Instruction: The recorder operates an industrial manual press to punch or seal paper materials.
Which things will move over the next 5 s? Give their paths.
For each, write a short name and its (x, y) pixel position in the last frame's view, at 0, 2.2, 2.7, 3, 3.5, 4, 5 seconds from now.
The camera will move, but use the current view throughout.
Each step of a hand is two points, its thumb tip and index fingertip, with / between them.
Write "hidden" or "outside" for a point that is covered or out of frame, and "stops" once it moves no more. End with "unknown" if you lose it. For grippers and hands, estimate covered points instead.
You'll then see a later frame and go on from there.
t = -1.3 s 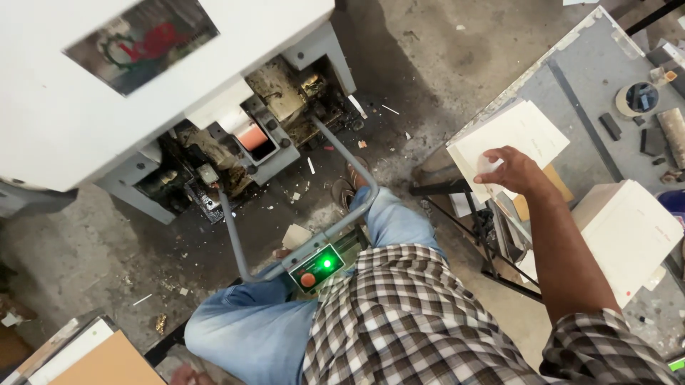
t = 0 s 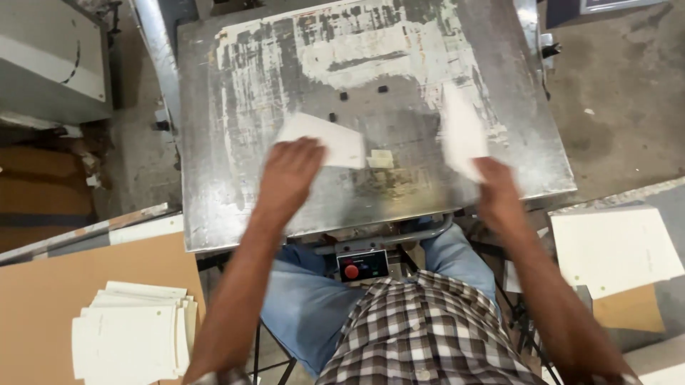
white paper sheet: (324, 141) hidden hidden hidden (182, 304) (182, 304) hidden
white paper sheet: (463, 133) hidden hidden hidden hidden (372, 122) (97, 307)
white paper sheet: (621, 250) (621, 250) (621, 250) (616, 231) (618, 235) (585, 239) (370, 136)
right hand: (485, 182)/(477, 163) (447, 180)/(453, 165) (538, 250)/(578, 238) (553, 250)/(576, 235) (560, 253)/(575, 239) (620, 254)/(620, 249) (400, 178)/(387, 159)

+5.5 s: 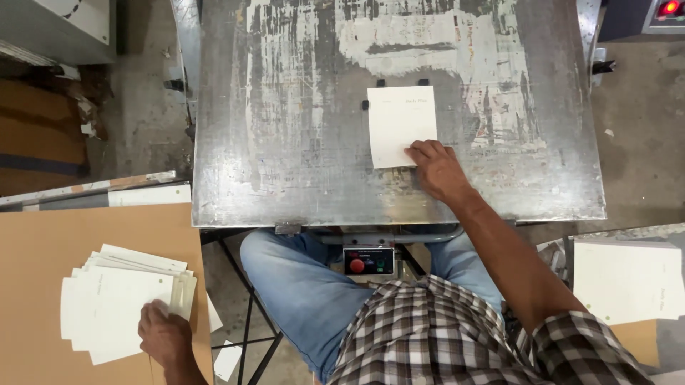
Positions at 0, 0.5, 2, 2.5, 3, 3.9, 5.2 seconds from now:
white paper sheet: (128, 314) (156, 287) (156, 287) (156, 287) (156, 287) (156, 287) hidden
white paper sheet: (402, 126) (403, 130) hidden hidden (430, 106) (159, 161) (139, 314)
white paper sheet: (629, 282) (629, 282) (637, 258) (635, 257) (653, 271) (440, 149) (409, 134)
left hand: (171, 316)/(156, 304) (235, 316)/(222, 301) unknown
right hand: (422, 168)/(410, 150) (400, 176)/(408, 144) (559, 265)/(591, 252) (564, 267)/(584, 251) (611, 278)/(613, 275) (440, 194)/(435, 169) (415, 182)/(412, 147)

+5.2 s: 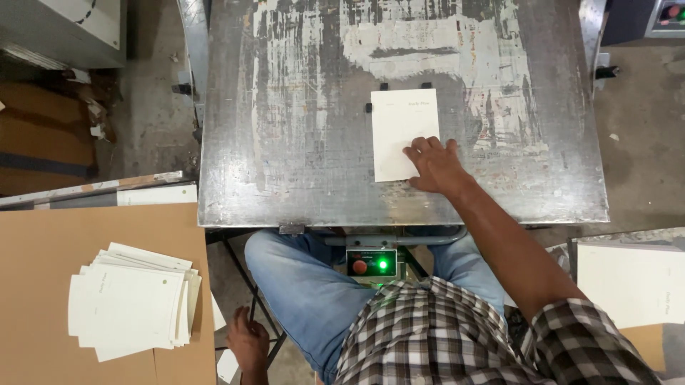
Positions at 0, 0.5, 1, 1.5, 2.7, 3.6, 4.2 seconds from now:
white paper sheet: (406, 134) (416, 16) hidden hidden (434, 124) (127, 294) (137, 308)
white paper sheet: (634, 284) (634, 284) (634, 284) (646, 266) (611, 266) (416, 131) (405, 128)
right hand: (413, 183)/(409, 149) (399, 78)/(411, 36) (514, 229)/(527, 218) (561, 274)/(595, 267) (638, 278)/(638, 270) (433, 175)/(420, 156) (425, 166)/(413, 152)

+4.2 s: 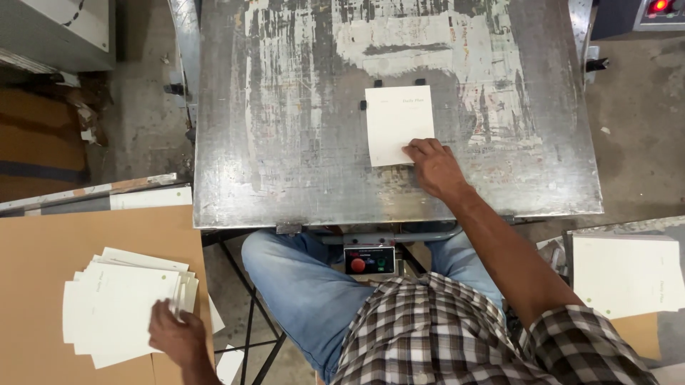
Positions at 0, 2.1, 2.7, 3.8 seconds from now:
white paper sheet: (133, 311) hidden (170, 305) hidden
white paper sheet: (399, 125) hidden (429, 104) (89, 269)
white paper sheet: (628, 276) (647, 265) (651, 264) (417, 136)
left hand: (180, 312)/(164, 300) (226, 266)/(219, 256) (408, 162)/(405, 139) (119, 296)/(115, 282)
right hand: (421, 163)/(408, 149) (566, 275)/(582, 261) (607, 278)/(607, 266) (428, 179)/(415, 159)

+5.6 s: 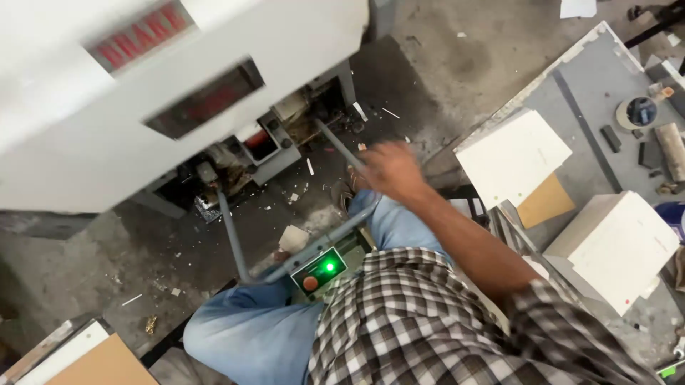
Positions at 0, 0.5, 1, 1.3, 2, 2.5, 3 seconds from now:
white paper sheet: hidden hidden hidden hidden (249, 151) outside outside
white paper sheet: (515, 157) (515, 157) (515, 157) (521, 157) (546, 102) (288, 154) (263, 152)
right hand: (363, 173)/(363, 157) (473, 193)/(493, 173) (480, 191)/(489, 173) (490, 191)/(494, 177) (548, 129)/(545, 121) (326, 187)/(306, 171) (305, 179)/(283, 168)

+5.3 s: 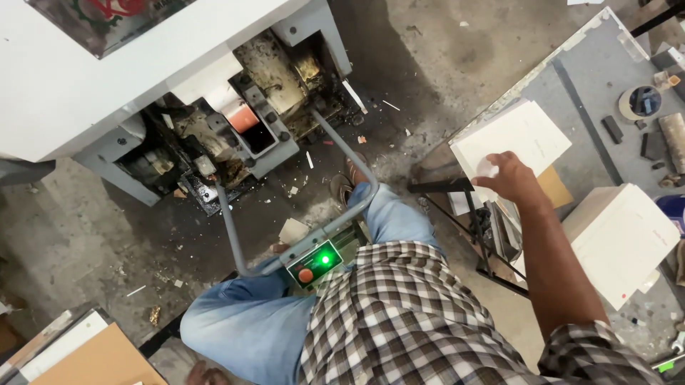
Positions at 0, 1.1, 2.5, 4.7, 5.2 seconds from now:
white paper sheet: hidden (232, 159) outside hidden outside
white paper sheet: (512, 144) (501, 162) (213, 165) hidden hidden
left hand: (206, 360)/(195, 357) (287, 189)/(276, 166) outside unknown
right hand: (474, 183)/(490, 159) (546, 160)/(542, 152) (301, 169)/(278, 160) (485, 183)/(493, 165) (506, 175)/(500, 164)

